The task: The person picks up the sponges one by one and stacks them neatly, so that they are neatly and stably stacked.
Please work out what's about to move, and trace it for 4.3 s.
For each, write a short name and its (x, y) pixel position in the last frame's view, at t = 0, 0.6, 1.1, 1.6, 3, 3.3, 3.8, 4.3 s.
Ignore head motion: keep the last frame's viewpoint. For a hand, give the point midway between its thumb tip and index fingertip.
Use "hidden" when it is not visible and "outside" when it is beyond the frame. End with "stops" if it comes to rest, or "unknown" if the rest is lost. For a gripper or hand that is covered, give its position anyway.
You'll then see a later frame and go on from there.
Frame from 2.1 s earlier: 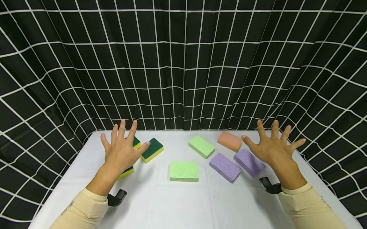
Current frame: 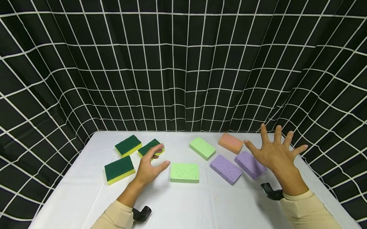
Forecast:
left hand: (169, 154) (173, 160) (176, 165) (177, 168) stops
right hand: (259, 132) (257, 132) (257, 133) (257, 132) (266, 129) (272, 131) (280, 136) (281, 148)

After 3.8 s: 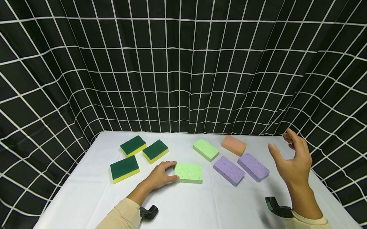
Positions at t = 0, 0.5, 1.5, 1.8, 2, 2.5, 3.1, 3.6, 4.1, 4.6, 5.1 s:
purple sponge: (253, 167) (253, 167) (253, 167) (253, 167) (253, 166) (257, 165) (264, 153) (259, 141) (246, 140) (230, 141) (216, 144)
right hand: (283, 137) (284, 150) (272, 167) (268, 173) (268, 175) (271, 170) (281, 159) (277, 148) (265, 146) (249, 145) (234, 147)

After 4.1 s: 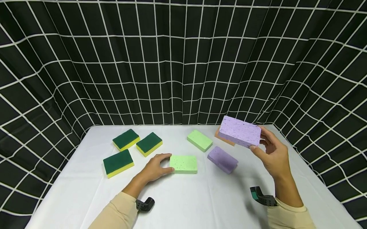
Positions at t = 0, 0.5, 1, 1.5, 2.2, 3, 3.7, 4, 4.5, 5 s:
purple sponge: (240, 132) (224, 133) (210, 136) (199, 143) (192, 147) (187, 153) (185, 157) stops
right hand: (258, 136) (243, 136) (228, 138) (216, 144) (208, 149) (203, 154) (200, 157) (199, 158) stops

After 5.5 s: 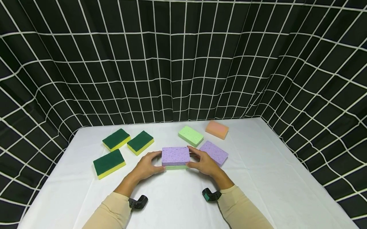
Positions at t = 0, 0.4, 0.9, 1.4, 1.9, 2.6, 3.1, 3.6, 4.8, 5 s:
right hand: (191, 155) (191, 156) (191, 156) (191, 156) (191, 155) (204, 141) (224, 132) (236, 135) (228, 152) (227, 153)

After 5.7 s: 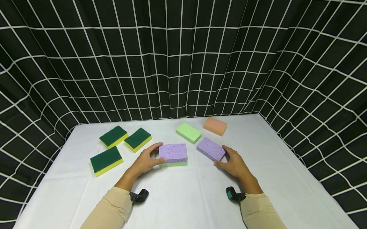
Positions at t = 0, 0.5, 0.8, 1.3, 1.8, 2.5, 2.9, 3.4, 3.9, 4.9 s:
purple sponge: (211, 149) (216, 144) (218, 140) (215, 136) (203, 133) (186, 135) (180, 138) (175, 141) (173, 146) (172, 149)
right hand: (223, 154) (229, 148) (232, 144) (231, 138) (221, 134) (205, 135) (198, 137) (193, 140) (189, 144) (187, 147)

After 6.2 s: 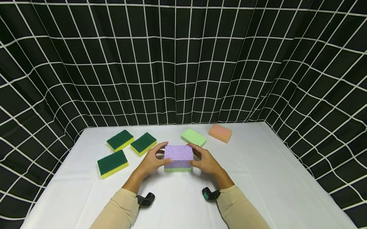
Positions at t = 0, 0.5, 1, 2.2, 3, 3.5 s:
right hand: (193, 153) (193, 153) (201, 144) (208, 136) (205, 142) (206, 141)

